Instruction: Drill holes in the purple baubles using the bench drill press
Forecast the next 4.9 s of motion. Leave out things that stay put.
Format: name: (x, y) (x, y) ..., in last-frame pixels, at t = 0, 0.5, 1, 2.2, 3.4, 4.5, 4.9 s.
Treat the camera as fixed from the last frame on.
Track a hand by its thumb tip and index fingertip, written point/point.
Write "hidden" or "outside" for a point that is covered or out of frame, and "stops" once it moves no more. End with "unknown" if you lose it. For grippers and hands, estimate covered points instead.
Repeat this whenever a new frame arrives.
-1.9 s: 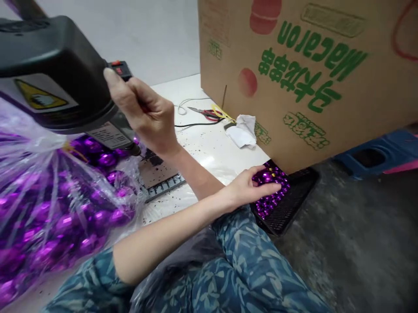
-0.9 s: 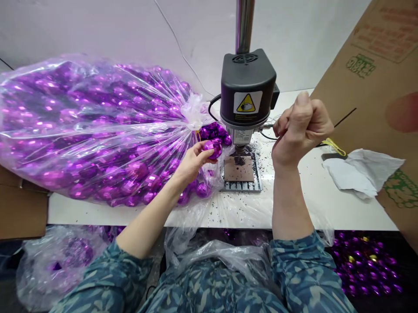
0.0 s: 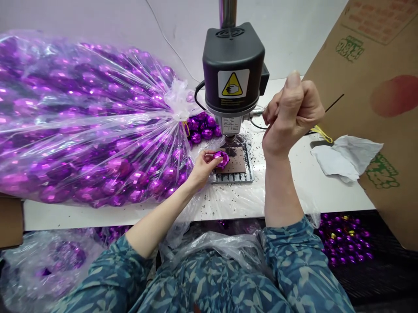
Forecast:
purple faceted bauble: (221, 159) (226, 153) (230, 155) (230, 156) (228, 188) hidden hidden
purple faceted bauble: hidden hidden hidden hidden hidden (200, 148) (220, 159)
left hand: (223, 157)/(214, 153) (228, 156)/(221, 147) (232, 161)/(226, 150) (236, 163)/(227, 152) (235, 196)/(230, 185) (207, 157)/(207, 151) (219, 150)/(222, 155)
right hand: (299, 75)/(280, 114) (302, 75)/(284, 118) (297, 78)/(282, 118) (286, 113)/(279, 139) (288, 61)/(288, 92) (294, 62)/(285, 100) (305, 61)/(286, 101)

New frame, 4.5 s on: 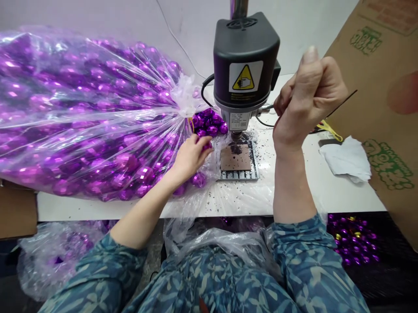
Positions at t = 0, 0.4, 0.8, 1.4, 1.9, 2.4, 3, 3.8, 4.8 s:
purple faceted bauble: (206, 145) (226, 156) (230, 160) (225, 152) (231, 150) (235, 153) (236, 153) (236, 154) hidden
left hand: (213, 154)/(213, 148) (225, 147)/(228, 152) (223, 148)/(228, 150) (222, 146)/(222, 144) (234, 152)/(227, 144) (240, 159)/(230, 149) (242, 160)/(232, 150) (242, 159)/(232, 149) (211, 160)/(220, 157)
right hand: (316, 53)/(300, 95) (328, 51)/(301, 96) (323, 56)/(298, 100) (324, 61)/(298, 103) (321, 65)/(300, 105) (316, 68)/(297, 107) (306, 96)/(292, 131) (299, 99)/(289, 133) (314, 48)/(302, 94)

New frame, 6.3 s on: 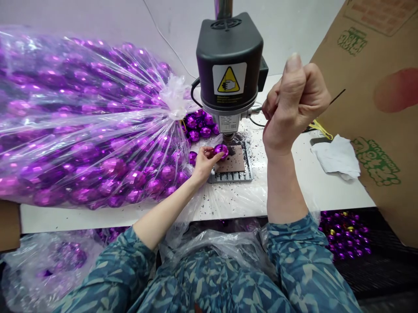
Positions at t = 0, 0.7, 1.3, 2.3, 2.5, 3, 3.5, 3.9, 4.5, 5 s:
drill press feed lever: (259, 110) (258, 110) (258, 110) (259, 118) (259, 115) (260, 104) (257, 106) (260, 105) stops
purple faceted bauble: (221, 152) (230, 155) (229, 155) (229, 155) (229, 155) (233, 216) hidden hidden hidden hidden
purple faceted bauble: (193, 158) (193, 158) (193, 158) (193, 158) (193, 158) (193, 158) (193, 158) (194, 147) (210, 151) (219, 155)
left hand: (223, 152)/(212, 149) (234, 161)/(227, 149) (234, 161)/(225, 151) (233, 161)/(225, 151) (233, 161)/(225, 151) (235, 232)/(240, 212) (222, 220)/(225, 204) (196, 160)/(202, 151) (207, 148)/(208, 137) (220, 150)/(214, 149)
right hand: (300, 59)/(282, 101) (300, 64)/(286, 106) (293, 80)/(282, 121) (275, 128)/(274, 147) (283, 107)/(279, 139) (297, 29)/(296, 71) (290, 27)/(292, 70) (292, 27)/(287, 74) (307, 10)/(289, 81) (315, 23)/(288, 83)

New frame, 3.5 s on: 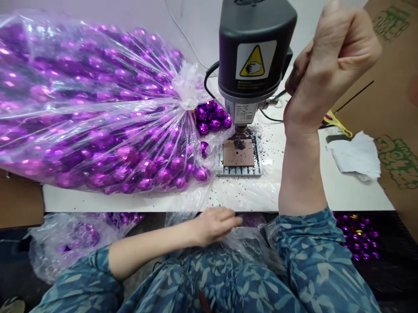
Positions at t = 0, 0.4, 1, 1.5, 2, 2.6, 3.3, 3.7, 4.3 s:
drill press feed lever: (280, 95) (283, 94) (286, 93) (287, 95) (286, 96) (284, 96) (279, 103) (280, 109) (282, 97)
purple faceted bauble: (204, 150) (204, 139) (224, 143) (232, 148) (235, 145) (241, 148) (241, 149) (241, 149) (238, 157)
left hand: (229, 213)/(233, 198) (205, 153)/(211, 144) (220, 141)/(221, 129) (232, 143)/(224, 142) (237, 146)/(225, 142) (243, 157)/(236, 144) (242, 157)/(236, 144) (242, 157)/(236, 144) (240, 164)/(232, 152)
right hand: outside/(327, 52) outside/(321, 58) outside/(321, 66) outside/(320, 68) outside/(320, 73) (337, 5)/(322, 70) (318, 92)/(302, 128) (303, 114)/(294, 138) (334, 0)/(325, 60)

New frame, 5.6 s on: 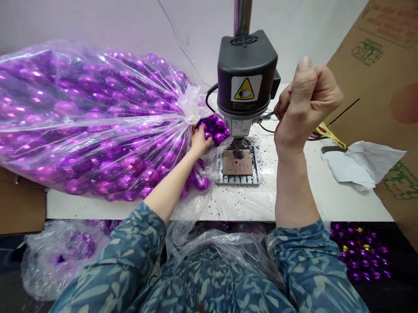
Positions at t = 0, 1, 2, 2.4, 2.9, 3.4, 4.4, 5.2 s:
drill press feed lever: (270, 114) (270, 117) (271, 117) (272, 115) (268, 119) (269, 122) (270, 113) (271, 112)
purple faceted bauble: (206, 133) (228, 156) (234, 155) (238, 158) (237, 158) (238, 158) (229, 231) hidden
left hand: (212, 140)/(210, 130) (227, 153)/(224, 147) (237, 157)/(229, 151) (241, 164)/(234, 152) (240, 165)/(234, 153) (240, 165)/(234, 153) (229, 242)/(244, 242) (219, 144)/(224, 139)
right hand: (314, 61)/(300, 99) (324, 67)/(297, 102) (315, 66)/(299, 103) (308, 65)/(298, 106) (302, 102)/(294, 135) (291, 127)/(284, 148) (305, 47)/(300, 86) (317, 49)/(299, 96)

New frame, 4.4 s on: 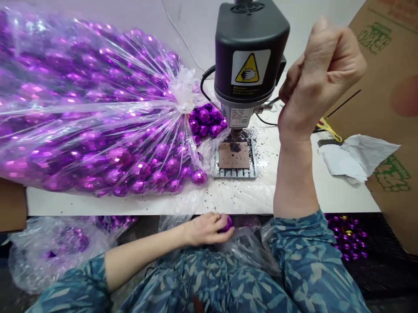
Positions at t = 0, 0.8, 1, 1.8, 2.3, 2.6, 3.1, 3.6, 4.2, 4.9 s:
drill press feed lever: (274, 100) (278, 98) (279, 98) (280, 102) (281, 102) (279, 103) (274, 106) (273, 111) (276, 99) (277, 96)
purple faceted bauble: hidden (220, 125) (221, 129) (228, 151) (233, 151) (234, 151) (235, 151) (235, 151) (235, 151) (232, 213)
left hand: (226, 234)/(241, 235) (216, 135)/(221, 130) unknown
right hand: (323, 16)/(313, 67) (351, 7)/(311, 79) (348, 12)/(310, 81) (339, 25)/(308, 85) (338, 32)/(309, 88) (344, 32)/(309, 87) (313, 91)/(298, 128) (299, 114)/(290, 140) (318, 11)/(306, 80) (321, 5)/(310, 49)

